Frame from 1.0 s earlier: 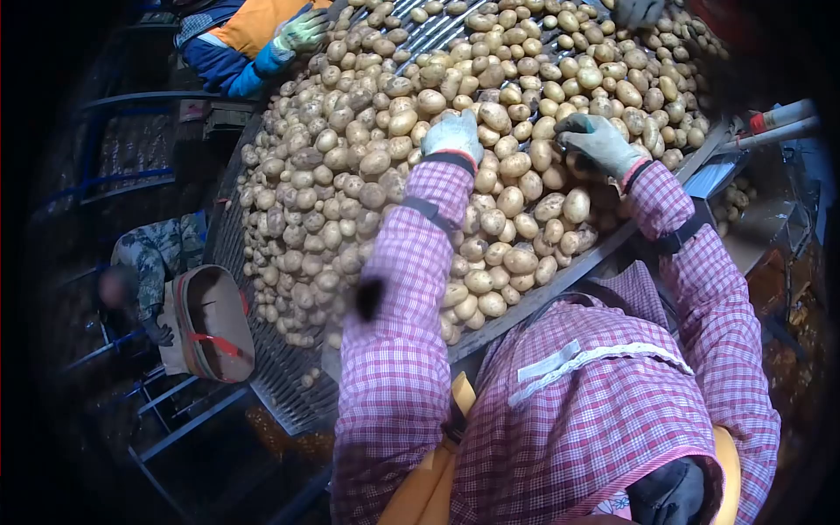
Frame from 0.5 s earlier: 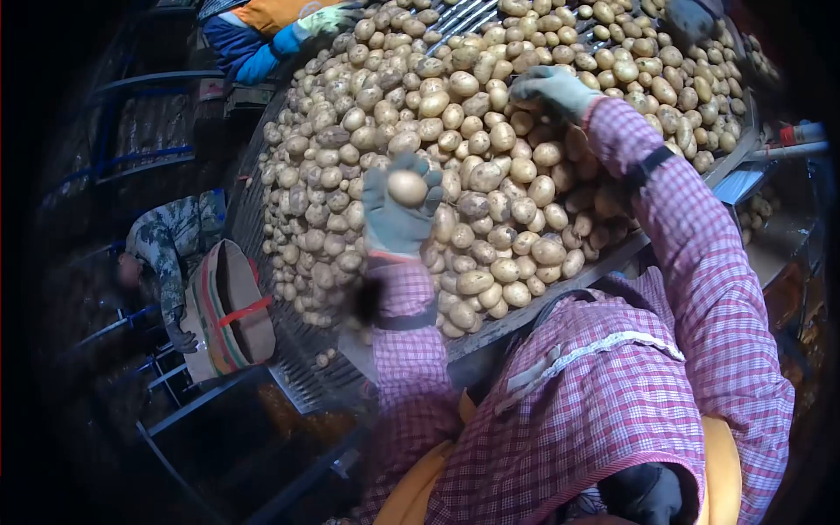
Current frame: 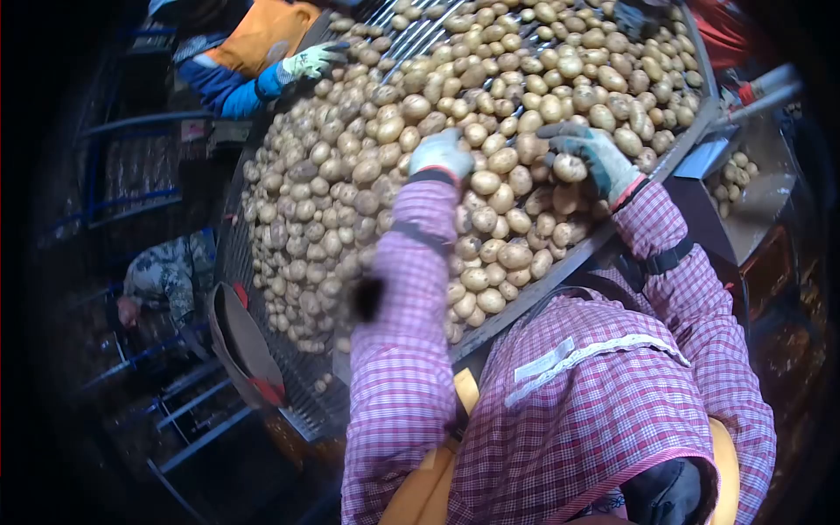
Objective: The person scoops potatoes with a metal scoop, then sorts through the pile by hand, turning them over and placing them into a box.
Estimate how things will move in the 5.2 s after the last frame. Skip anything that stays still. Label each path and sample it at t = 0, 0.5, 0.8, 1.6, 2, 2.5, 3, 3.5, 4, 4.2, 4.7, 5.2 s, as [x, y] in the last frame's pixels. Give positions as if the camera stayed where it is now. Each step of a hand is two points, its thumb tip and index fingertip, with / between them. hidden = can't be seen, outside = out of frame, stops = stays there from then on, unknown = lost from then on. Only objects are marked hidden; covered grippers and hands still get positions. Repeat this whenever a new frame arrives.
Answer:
round tan potato: [481, 198] [612, 192] [718, 203] hidden hidden hidden hidden hidden hidden hidden hidden hidden
round tan potato: hidden [637, 168] [742, 192] hidden hidden hidden hidden hidden hidden hidden hidden hidden
pale oval potato: [568, 168] [677, 233] [754, 255] hidden hidden hidden hidden hidden hidden hidden hidden hidden
oblong yellow potato: hidden hidden hidden hidden [593, 142] [588, 161] [582, 180] [576, 200] [746, 258] [772, 230] hidden hidden
pale oval potato: hidden hidden hidden hidden hidden [406, 202] [442, 212] [481, 223] [736, 215] [771, 215] hidden hidden
large round potato: hidden hidden hidden hidden hidden hidden hidden [538, 183] [747, 222] [775, 203] hidden hidden
left hand: [469, 152]/[459, 136] [626, 148]/[643, 162] [739, 175]/[738, 184] [452, 224]/[459, 212] [481, 138]/[463, 122] [387, 177]/[416, 175] [427, 223]/[430, 207] [498, 216]/[485, 187] [737, 203]/[737, 189] [757, 213]/[750, 195] [542, 222]/[547, 216] [548, 96]/[548, 91]
right hand: [556, 148]/[543, 139] [683, 207]/[662, 205] [770, 242]/[754, 228] [542, 120]/[542, 102] [583, 126]/[579, 123] [490, 184]/[476, 156] [507, 218]/[485, 197] [555, 194]/[537, 172] [762, 222]/[745, 207] [793, 219]/[791, 208] [617, 82]/[617, 72] [648, 86]/[638, 77]

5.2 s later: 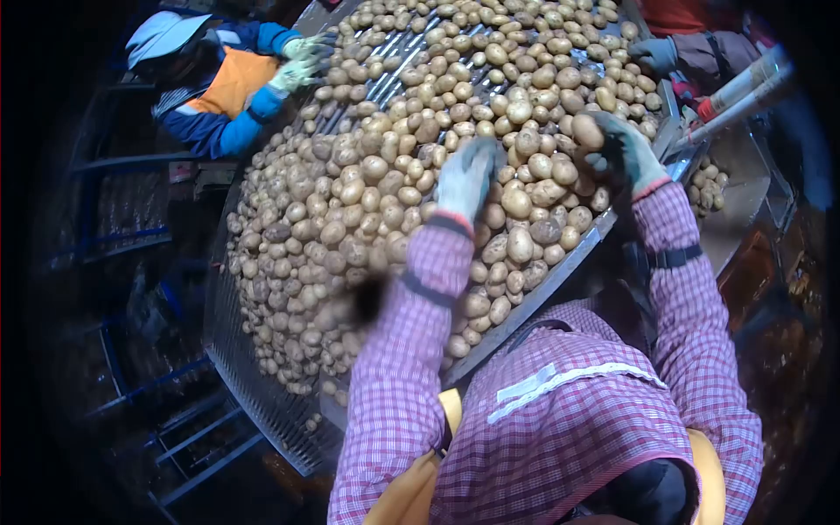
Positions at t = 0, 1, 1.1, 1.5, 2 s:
brown oval potato: [587, 131] [531, 232] [532, 234] [541, 247] [577, 245]
pale oval potato: hidden hidden hidden [398, 157] [543, 222]
left hand: [489, 153]/[492, 145] [444, 196]/[441, 179] [420, 189]/[415, 176] [411, 159]/[386, 151] [545, 242]/[518, 196]
right hand: [593, 126]/[584, 116] [511, 192]/[497, 197] [513, 192]/[499, 199] [527, 202]/[514, 212] [578, 208]/[546, 189]

